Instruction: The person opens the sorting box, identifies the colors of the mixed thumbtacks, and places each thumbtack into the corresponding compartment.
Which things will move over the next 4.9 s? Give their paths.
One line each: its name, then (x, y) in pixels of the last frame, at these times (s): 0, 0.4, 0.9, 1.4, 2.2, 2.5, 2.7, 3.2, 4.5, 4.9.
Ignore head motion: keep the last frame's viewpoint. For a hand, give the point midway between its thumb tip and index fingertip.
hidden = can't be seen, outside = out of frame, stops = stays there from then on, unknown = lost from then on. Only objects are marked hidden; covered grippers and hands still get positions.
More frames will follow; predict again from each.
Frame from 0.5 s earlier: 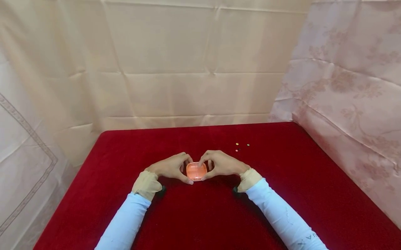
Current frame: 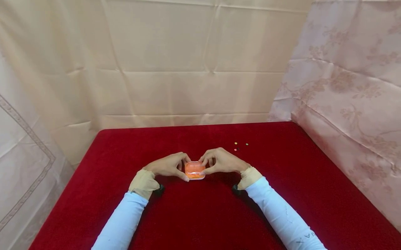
right hand: (202, 172) (202, 169) (201, 165) (201, 160) (200, 153) (203, 150) (209, 149) (222, 147) (236, 150) (235, 147)

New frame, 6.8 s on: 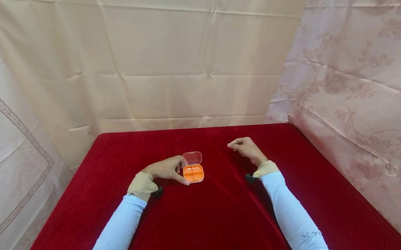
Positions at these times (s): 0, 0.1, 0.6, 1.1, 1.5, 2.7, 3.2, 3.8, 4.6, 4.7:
pink thumbtack: (228, 145) (227, 145) (226, 146) (225, 147) (222, 149) (216, 154) (213, 156) (210, 158) (206, 161) (205, 161)
right hand: (229, 146) (229, 146) (228, 148) (226, 149) (224, 150) (217, 154) (214, 156) (211, 158) (207, 161) (207, 161)

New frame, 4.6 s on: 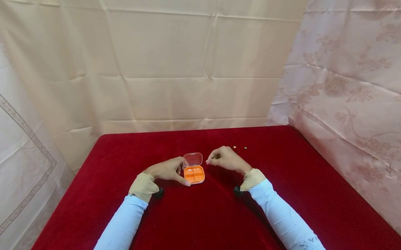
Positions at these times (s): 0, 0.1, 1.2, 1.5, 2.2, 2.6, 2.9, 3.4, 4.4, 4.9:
pink thumbtack: (207, 162) (206, 162) (199, 168) (197, 168) (193, 173) (191, 174) (190, 176) hidden hidden hidden
right hand: (208, 162) (208, 163) (200, 169) (198, 169) (194, 174) (192, 176) (191, 178) (190, 180) (189, 180) (192, 174)

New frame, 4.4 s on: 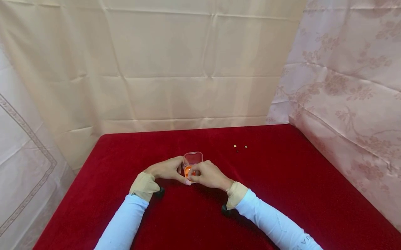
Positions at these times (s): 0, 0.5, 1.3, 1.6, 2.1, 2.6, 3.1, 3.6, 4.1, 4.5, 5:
right hand: (190, 179) (192, 173) (206, 161) (210, 158) (220, 153) (230, 148) (239, 146) (238, 150) (237, 152) stops

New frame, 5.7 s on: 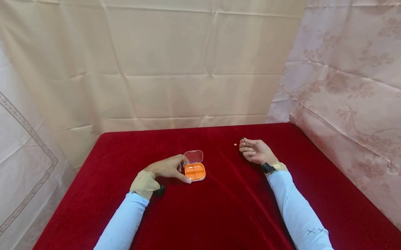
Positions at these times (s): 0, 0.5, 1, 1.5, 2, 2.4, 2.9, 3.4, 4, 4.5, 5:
dark red thumbtack: (244, 138) (237, 140) (234, 143) (230, 145) (226, 146) (222, 147) (219, 149) (215, 151) (210, 154) (207, 157) (203, 158)
right hand: (245, 139) (238, 142) (235, 145) (231, 146) (228, 148) (223, 148) (221, 150) (217, 152) (212, 155) (209, 157) (205, 160)

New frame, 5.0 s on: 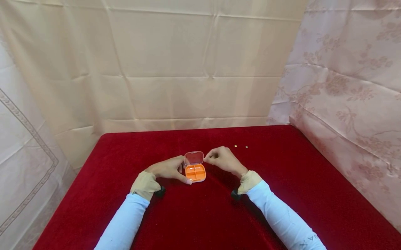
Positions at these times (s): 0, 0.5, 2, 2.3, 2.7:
dark red thumbtack: (204, 160) (201, 162) (193, 166) (192, 166) (191, 169)
right hand: (205, 161) (203, 162) (195, 167) (194, 167) (192, 170)

